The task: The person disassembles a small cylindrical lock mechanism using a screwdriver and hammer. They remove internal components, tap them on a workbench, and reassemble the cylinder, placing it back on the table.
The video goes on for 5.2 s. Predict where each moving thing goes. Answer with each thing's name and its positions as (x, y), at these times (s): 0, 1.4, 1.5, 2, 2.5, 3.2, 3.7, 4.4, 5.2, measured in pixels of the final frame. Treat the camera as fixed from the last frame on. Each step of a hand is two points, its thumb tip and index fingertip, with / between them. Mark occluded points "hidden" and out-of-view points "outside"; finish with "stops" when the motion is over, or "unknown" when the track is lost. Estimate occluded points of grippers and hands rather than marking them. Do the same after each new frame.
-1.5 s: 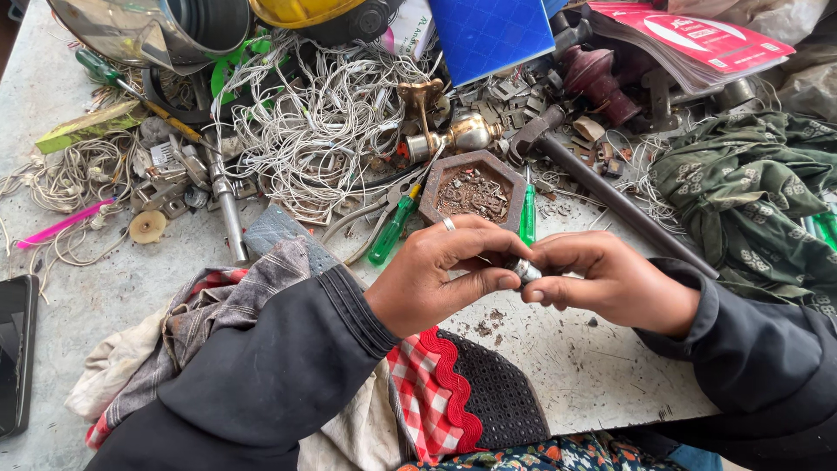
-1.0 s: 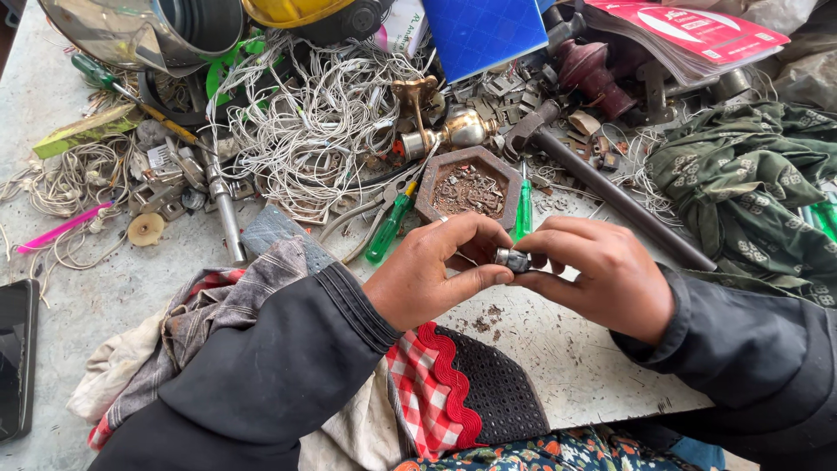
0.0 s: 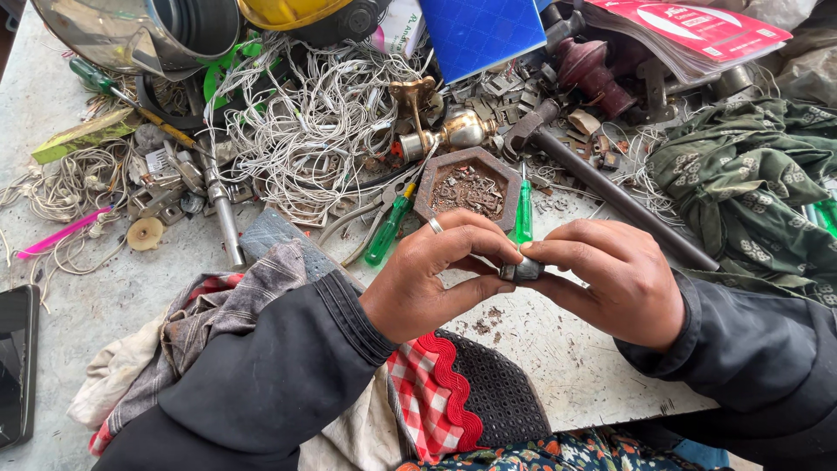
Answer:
small silver lock cylinder: (522, 271) (521, 258) (520, 254) (470, 209) stops
large green-handled screwdriver: (825, 216) (825, 216) (825, 216) (825, 216) (825, 216) (825, 216) (825, 216) outside outside
left hand: (508, 293)/(516, 258) (501, 283)/(511, 244) (498, 279)/(509, 244) (458, 227)/(454, 201) (439, 208)/(429, 161) (393, 231)/(376, 196) (379, 205)/(370, 165) (397, 205)/(395, 168) (398, 202)/(399, 163)
right hand: (530, 288)/(529, 250) (531, 272)/(531, 237) (530, 271)/(527, 237) (524, 250)/(513, 197) (527, 242)/(516, 200) (548, 207)/(544, 169) (541, 219)/(536, 194) (808, 200)/outside outside

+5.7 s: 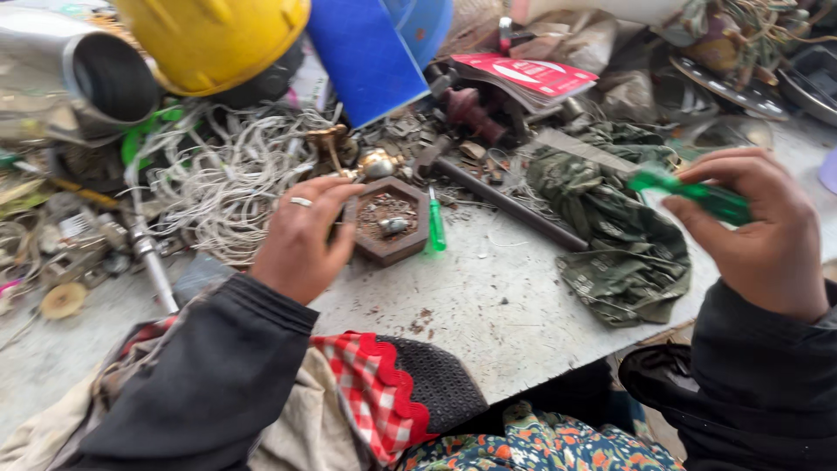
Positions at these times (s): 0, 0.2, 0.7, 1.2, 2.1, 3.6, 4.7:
small silver lock cylinder: (394, 226) (394, 226) (394, 226) (394, 226) (394, 226) (501, 164) (527, 161)
large green-handled screwdriver: (650, 178) (531, 215) (340, 118) (338, 152) (342, 169) (339, 169) (334, 158)
left hand: (352, 225)/(360, 187) (411, 250)/(418, 196) (374, 138)/(374, 104) (370, 147)/(371, 140) (368, 165)/(363, 151) (342, 159)/(344, 141) (354, 158)/(342, 135)
right hand: (669, 208)/(691, 186) (554, 228)/(562, 194) (462, 186)/(461, 121) (461, 205)/(459, 165) (437, 229)/(426, 202) (502, 186)/(511, 167) (521, 168)/(522, 155)

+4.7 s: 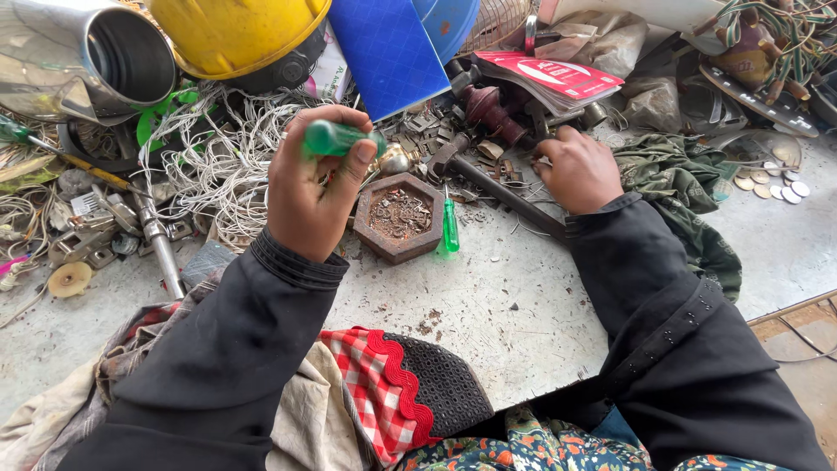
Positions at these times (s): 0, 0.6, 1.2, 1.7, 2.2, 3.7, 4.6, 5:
small silver lock cylinder: (543, 160) (568, 153) stops
large green-handled screwdriver: (353, 141) (369, 188) (360, 175) stops
small copper-colored inner component: hidden (480, 201) (468, 240) stops
left hand: (372, 143)/(361, 120) (377, 199)/(379, 166) (456, 254)/(458, 226) (453, 255)/(456, 239) (451, 252)/(461, 226) (451, 238)/(465, 227) (462, 256)/(463, 238) (458, 253)/(461, 238)
right hand: (536, 167)/(537, 154) (496, 199)/(477, 193) (488, 244)/(471, 227) (475, 255)/(468, 234) (484, 249)/(473, 231) (491, 242)/(483, 219) (490, 247)/(481, 232) (486, 251)/(483, 237)

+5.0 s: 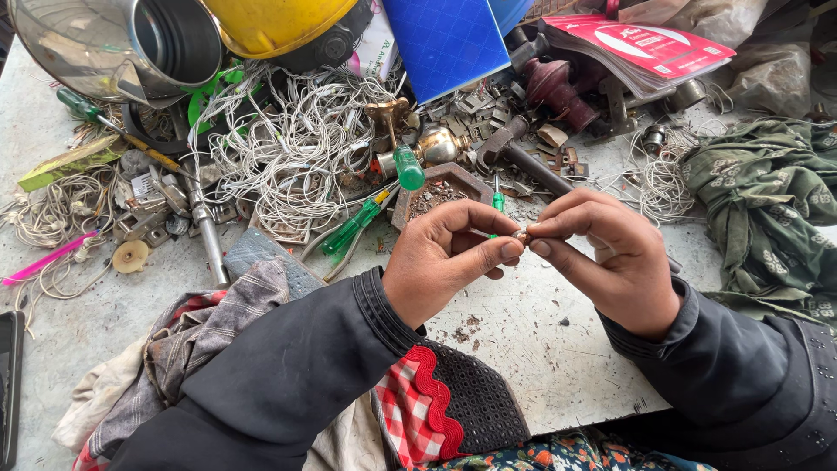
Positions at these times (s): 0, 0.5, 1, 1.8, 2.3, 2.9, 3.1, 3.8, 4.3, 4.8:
right hand: (540, 248)/(538, 234) (544, 249)/(543, 245) (543, 245)/(537, 229) (540, 247)/(536, 223) (539, 252)/(539, 223) (541, 253)/(542, 228) (542, 254)/(540, 232) (535, 260)/(542, 229) (536, 267)/(524, 235) (556, 244)/(530, 229)

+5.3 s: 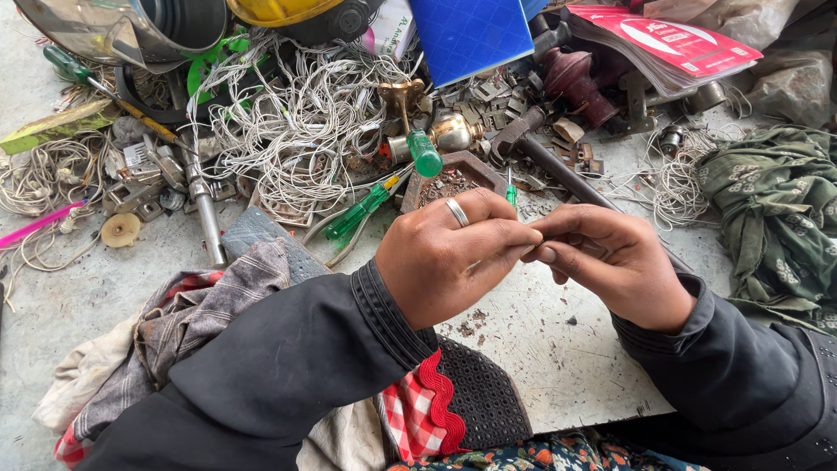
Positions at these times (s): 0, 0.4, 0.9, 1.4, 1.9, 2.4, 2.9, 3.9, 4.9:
large green-handled screwdriver: (418, 144) (418, 144) (418, 144) (418, 144) (418, 144) (418, 144) (418, 144) (418, 144) (451, 132)
small copper-colored inner component: (538, 245) (533, 249) (529, 250) (529, 237) (540, 228) (543, 227) (541, 232) hidden (489, 190)
rusty claw hammer: (569, 179) (569, 179) (569, 179) (569, 179) (569, 179) (569, 179) (569, 179) (569, 179) (601, 126)
left hand: (522, 254)/(534, 236) (520, 252)/(526, 239) (520, 253)/(525, 234) (513, 237)/(515, 215) (513, 227)/(512, 214) (526, 239)/(539, 202) (529, 244)/(543, 214) (490, 204)/(498, 186) (485, 191)/(482, 171)
right hand: (548, 254)/(532, 235) (545, 260)/(534, 240) (540, 257)/(528, 226) (544, 252)/(529, 224) (558, 237)/(535, 213) (560, 242)/(548, 209) (563, 240)/(552, 222) (568, 189)/(568, 162) (607, 155)/(606, 113)

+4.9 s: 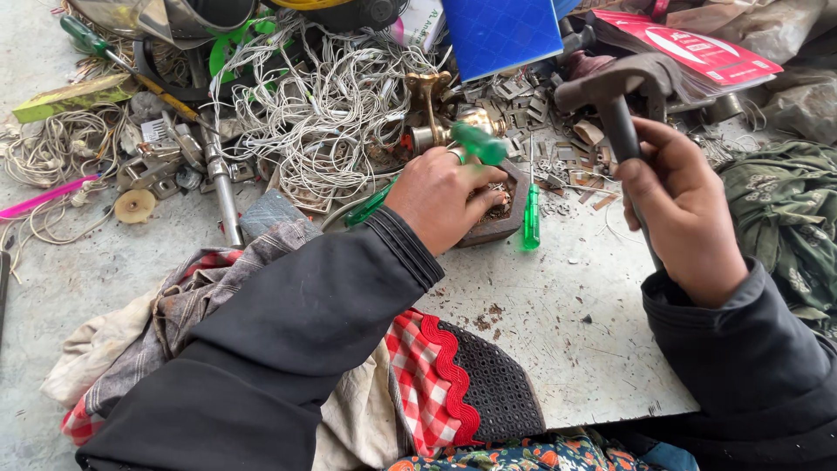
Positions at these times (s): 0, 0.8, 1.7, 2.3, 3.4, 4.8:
large green-handled screwdriver: (468, 137) (495, 111) stops
rusty claw hammer: (625, 141) (620, 158) (623, 177) (601, 174) stops
left hand: (498, 198)/(495, 178) (487, 180)/(502, 133) (487, 206)/(483, 191) (485, 206)/(482, 192) (487, 212)/(487, 195) (482, 196)/(479, 183)
right hand: (624, 170)/(624, 128) (613, 194)/(611, 148) (594, 217)/(601, 157) (583, 220)/(578, 167) (581, 226)/(578, 165) (572, 228)/(565, 169)

